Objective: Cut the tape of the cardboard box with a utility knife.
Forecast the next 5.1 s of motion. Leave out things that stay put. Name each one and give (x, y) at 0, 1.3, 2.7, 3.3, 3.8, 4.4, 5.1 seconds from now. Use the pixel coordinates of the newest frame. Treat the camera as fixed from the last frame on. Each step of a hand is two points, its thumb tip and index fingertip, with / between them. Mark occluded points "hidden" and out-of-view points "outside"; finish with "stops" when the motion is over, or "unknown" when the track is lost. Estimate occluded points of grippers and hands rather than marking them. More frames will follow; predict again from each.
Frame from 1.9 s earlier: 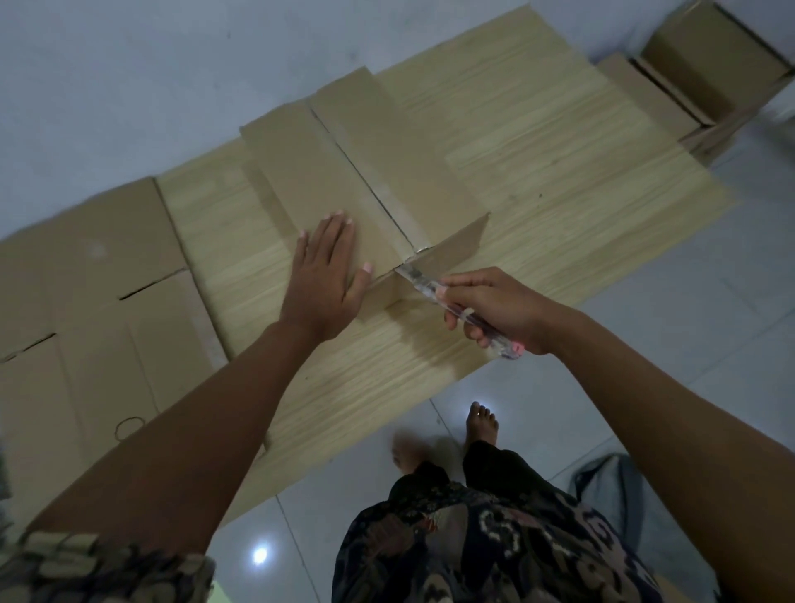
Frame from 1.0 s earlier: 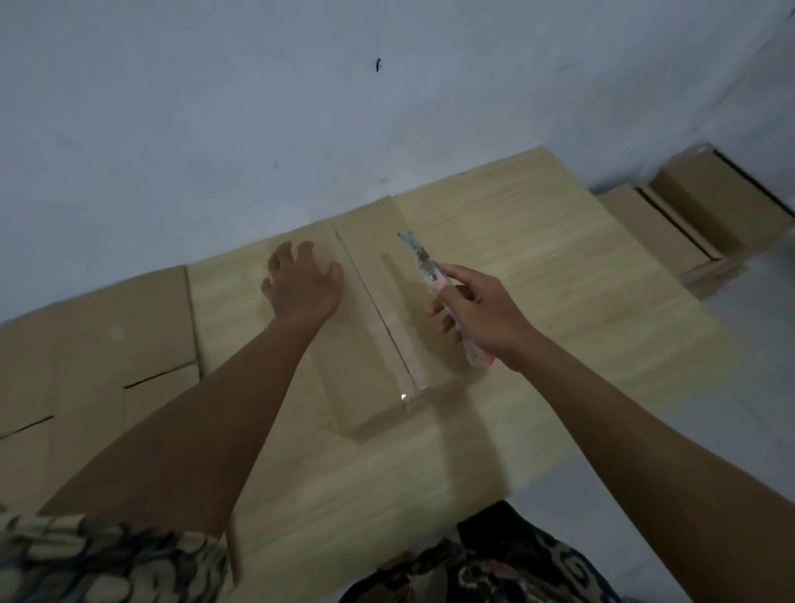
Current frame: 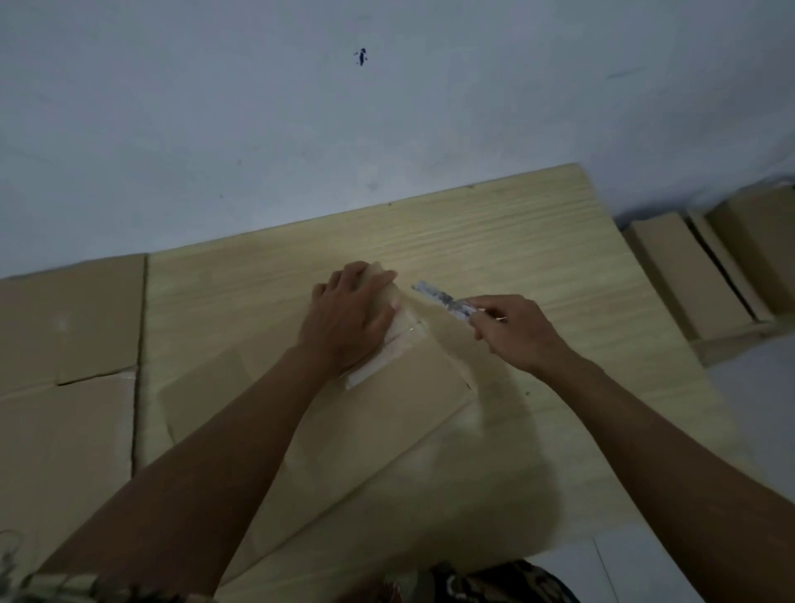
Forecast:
brown cardboard box with yellow printed interior: (329, 416) (340, 411) (333, 409) (332, 408) (335, 410) (332, 423) (346, 465)
clear and pink utility knife: (470, 313) (468, 328) (485, 343) (486, 352) (494, 365) (507, 354) (463, 360)
left hand: (393, 303)/(390, 274) (405, 294)/(381, 293) (415, 298)/(388, 296) (415, 298)/(388, 295) (415, 299)/(387, 297) (379, 289)/(354, 291) (360, 381)/(323, 316)
right hand: (470, 311)/(449, 305) (471, 323)/(446, 324) (473, 340)/(460, 345) (469, 350)/(450, 349) (473, 364)/(458, 366) (500, 343)/(479, 339) (477, 371)/(477, 346)

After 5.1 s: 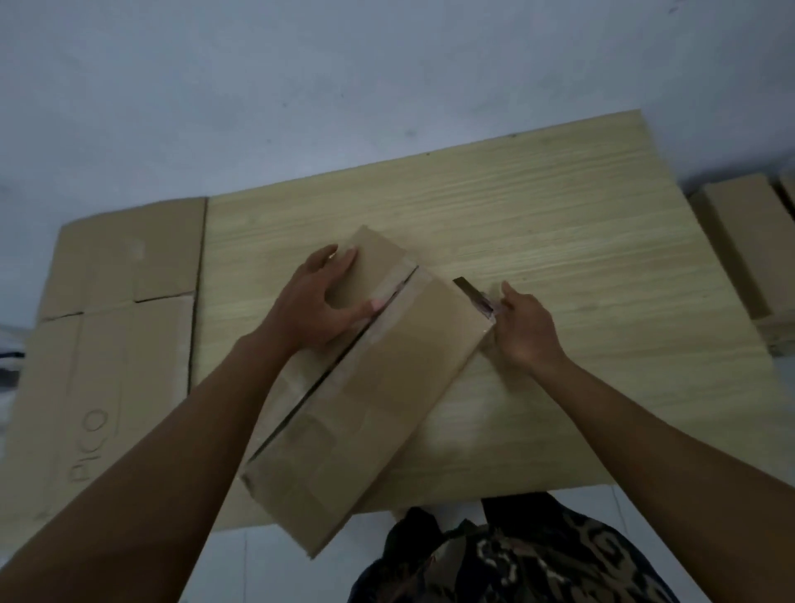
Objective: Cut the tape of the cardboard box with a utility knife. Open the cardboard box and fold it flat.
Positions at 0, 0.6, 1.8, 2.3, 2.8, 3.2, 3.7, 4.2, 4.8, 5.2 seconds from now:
brown cardboard box with yellow printed interior: (360, 379) (328, 398) (329, 386) (354, 375) (349, 364) (351, 366) (344, 375) (324, 352) (344, 306) (343, 326)
clear and pink utility knife: (487, 307) (510, 319) (510, 319) (510, 319) (510, 319) (510, 319) (510, 319) hidden hidden hidden
left hand: (377, 302)/(350, 246) (354, 334)/(324, 266) (251, 289)/(237, 232) (362, 323)/(374, 259) (364, 312)/(369, 254) (326, 322)/(252, 239) (303, 322)/(278, 257) (298, 202)/(289, 178) (344, 231)/(333, 166) (328, 203)/(322, 198)
right hand: (498, 314)/(502, 292) (351, 337)/(436, 306) (449, 309)/(458, 245) (462, 302)/(502, 246) (428, 337)/(456, 325) (436, 329)/(453, 316) (428, 326)/(441, 303) (307, 413)/(322, 361) (328, 398)/(337, 367) (307, 395)/(352, 448)

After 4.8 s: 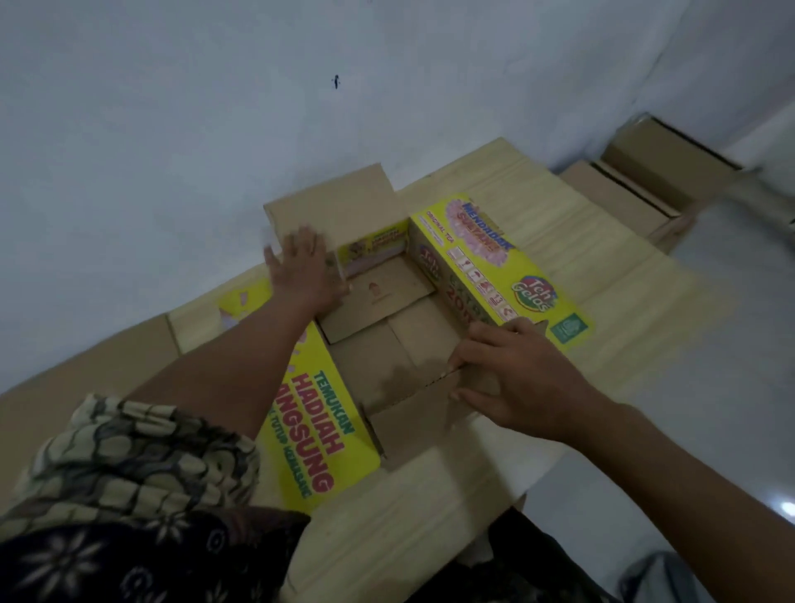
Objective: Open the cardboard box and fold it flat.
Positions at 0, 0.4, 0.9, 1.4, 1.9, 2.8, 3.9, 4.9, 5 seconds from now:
brown cardboard box with yellow printed interior: (397, 336) (408, 351) (411, 350) (414, 338) (401, 323) (404, 333) (398, 369) (409, 361) (413, 370)
left hand: (348, 284)/(316, 233) (324, 266)/(310, 265) (306, 296)/(293, 299) (286, 301)/(283, 310) (315, 231)/(312, 226) (327, 298)/(347, 289) (251, 375)/(250, 382) (267, 356)/(252, 360) (280, 375)/(270, 381)
right hand: (456, 398)/(449, 369) (460, 388)/(503, 424) (483, 407)/(470, 357) (512, 353)/(580, 325) (501, 284)/(490, 264) (474, 240)/(461, 271) (492, 316)/(458, 315) (491, 311)/(496, 315) (485, 317)/(485, 311)

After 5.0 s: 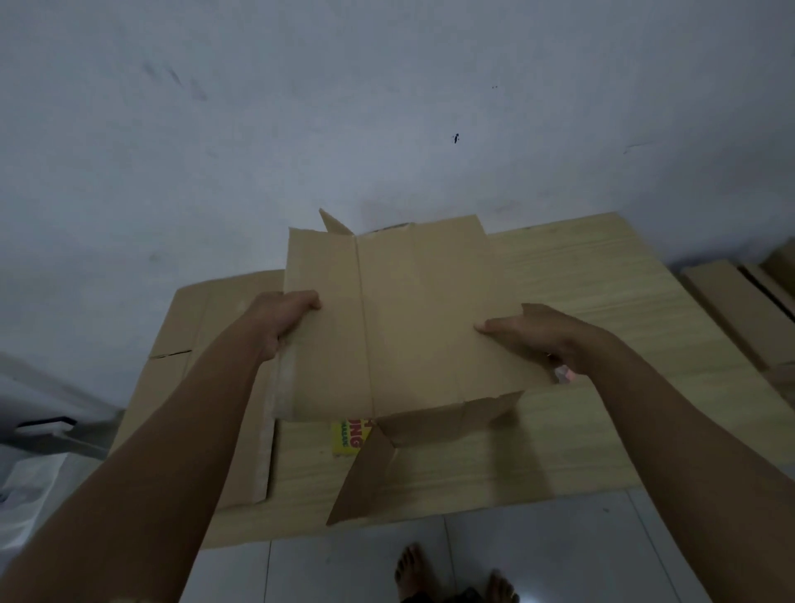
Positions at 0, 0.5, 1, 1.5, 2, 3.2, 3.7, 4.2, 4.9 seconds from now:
brown cardboard box with yellow printed interior: (410, 342) (422, 363) (400, 310) (410, 359) (409, 405) (428, 424) (415, 431) (397, 395) (236, 408)
left hand: (324, 305)/(319, 310) (346, 323)/(345, 338) (334, 264)/(322, 268) (338, 334)/(335, 351) (414, 301)/(391, 266) (408, 391)/(412, 372) (366, 392)/(320, 388) (421, 281)/(408, 315) (158, 280)/(174, 274)
right hand: (476, 323)/(488, 327) (474, 306)/(499, 283) (465, 260)/(489, 231) (463, 309)/(485, 295) (468, 361)/(480, 338) (458, 375)/(477, 353) (447, 385)/(492, 373) (413, 337)/(397, 311) (336, 341)/(352, 360)

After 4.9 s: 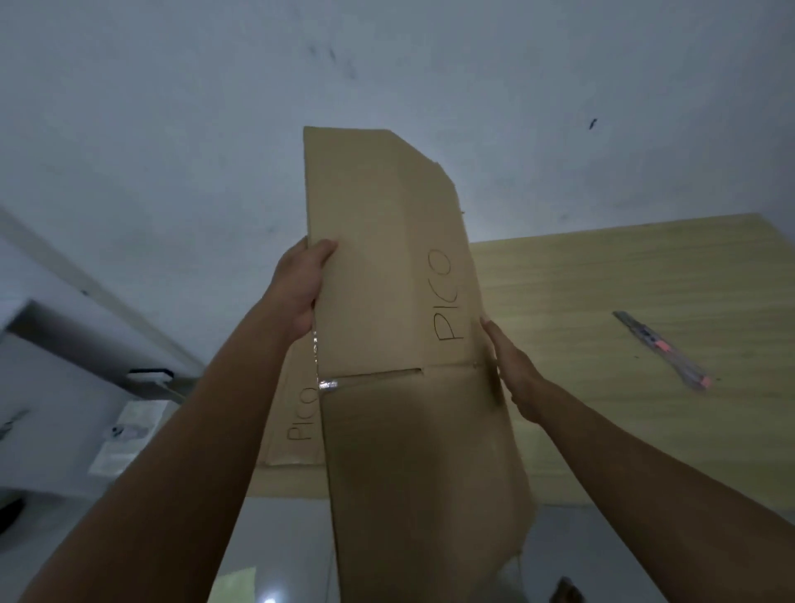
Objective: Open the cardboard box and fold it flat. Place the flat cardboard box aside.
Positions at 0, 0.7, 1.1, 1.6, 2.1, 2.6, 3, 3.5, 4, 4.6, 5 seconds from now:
brown cardboard box with yellow printed interior: (410, 367) (341, 367) (320, 361) (316, 360) (312, 359) (337, 337) stops
left hand: (334, 243)/(346, 238) (269, 318)/(259, 319) (265, 321)/(256, 320) (268, 331)/(258, 333) (278, 325)/(264, 313) (401, 297)/(404, 277) (660, 317)/(651, 282) outside outside outside outside
right hand: (480, 318)/(479, 340) (388, 320)/(413, 336) (368, 326)/(388, 338) (355, 340)/(390, 344) (351, 341)/(386, 330) (468, 322)/(494, 302) outside outside outside outside outside

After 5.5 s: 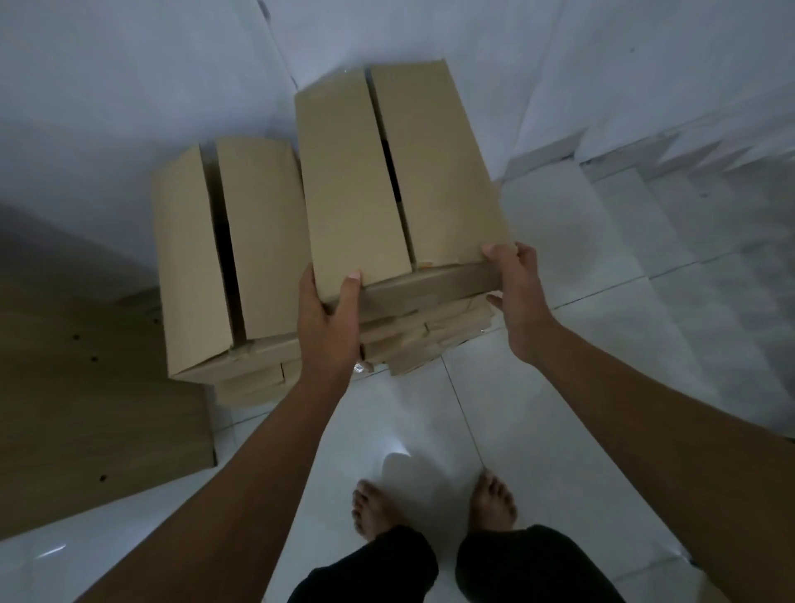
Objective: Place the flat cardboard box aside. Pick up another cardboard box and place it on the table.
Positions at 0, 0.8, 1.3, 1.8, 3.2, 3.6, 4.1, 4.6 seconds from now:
brown cardboard box marked PICO: (400, 193) outside hidden hidden outside outside outside outside

